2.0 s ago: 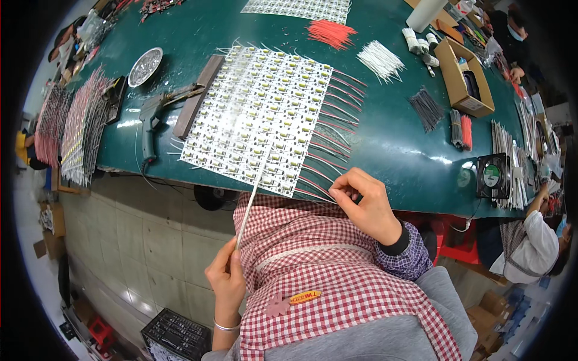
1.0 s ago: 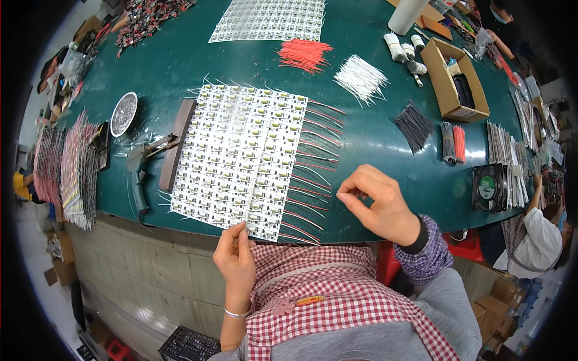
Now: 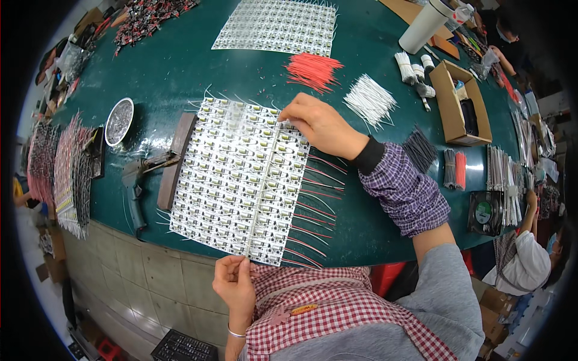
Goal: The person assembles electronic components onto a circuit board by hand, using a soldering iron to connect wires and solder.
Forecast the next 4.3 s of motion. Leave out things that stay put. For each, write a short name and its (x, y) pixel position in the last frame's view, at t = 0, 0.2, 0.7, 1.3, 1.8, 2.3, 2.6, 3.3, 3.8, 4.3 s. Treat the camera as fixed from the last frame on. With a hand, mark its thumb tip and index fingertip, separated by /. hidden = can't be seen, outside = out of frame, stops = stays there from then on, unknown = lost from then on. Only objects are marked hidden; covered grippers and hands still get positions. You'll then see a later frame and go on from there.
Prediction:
long thin silver solder rod: (263, 187) (263, 189) (265, 190) (277, 189) (296, 194) (280, 192) (281, 190) (285, 189) (265, 187) (270, 179)
left hand: (244, 258)/(241, 257) (243, 258)/(241, 255) (243, 260)/(244, 251) (258, 265)/(256, 252) (266, 271)/(271, 252) (257, 269)/(260, 242) (258, 270)/(263, 239) (262, 270)/(270, 226) (253, 269)/(253, 229) (257, 251)/(258, 210)
right hand: (293, 124)/(285, 122) (291, 125)/(278, 124) (285, 121)/(276, 121) (296, 127)/(292, 123) (321, 132)/(318, 130) (295, 141)/(293, 132) (296, 145)/(299, 134) (299, 146)/(301, 133) (298, 109)/(294, 98) (288, 105)/(285, 104)

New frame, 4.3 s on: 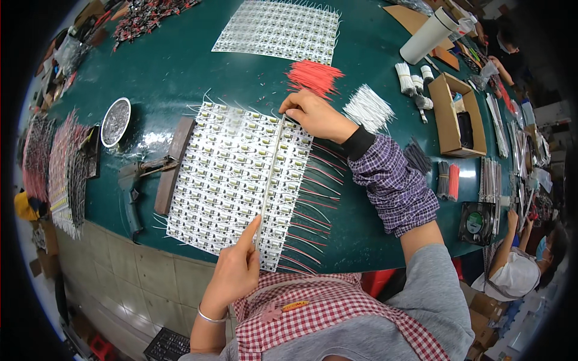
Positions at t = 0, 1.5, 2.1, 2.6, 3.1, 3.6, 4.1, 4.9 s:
long thin silver solder rod: (268, 187) (280, 178) (290, 184) (269, 168) (282, 177) (282, 179) (282, 179) (291, 174)
left hand: (254, 256)/(256, 217) (264, 249)/(266, 215) (266, 248)/(272, 215) (256, 240)/(257, 207) (259, 238)/(268, 204) (261, 240)/(268, 208) (260, 239)/(270, 206) (268, 246)/(281, 204)
right hand: (288, 113)/(285, 111) (319, 127)/(321, 125) (297, 122)/(300, 118) (307, 129)/(306, 128) (310, 120)/(309, 118) (299, 123)/(301, 122) (300, 126)/(302, 125) (308, 130)/(309, 128)

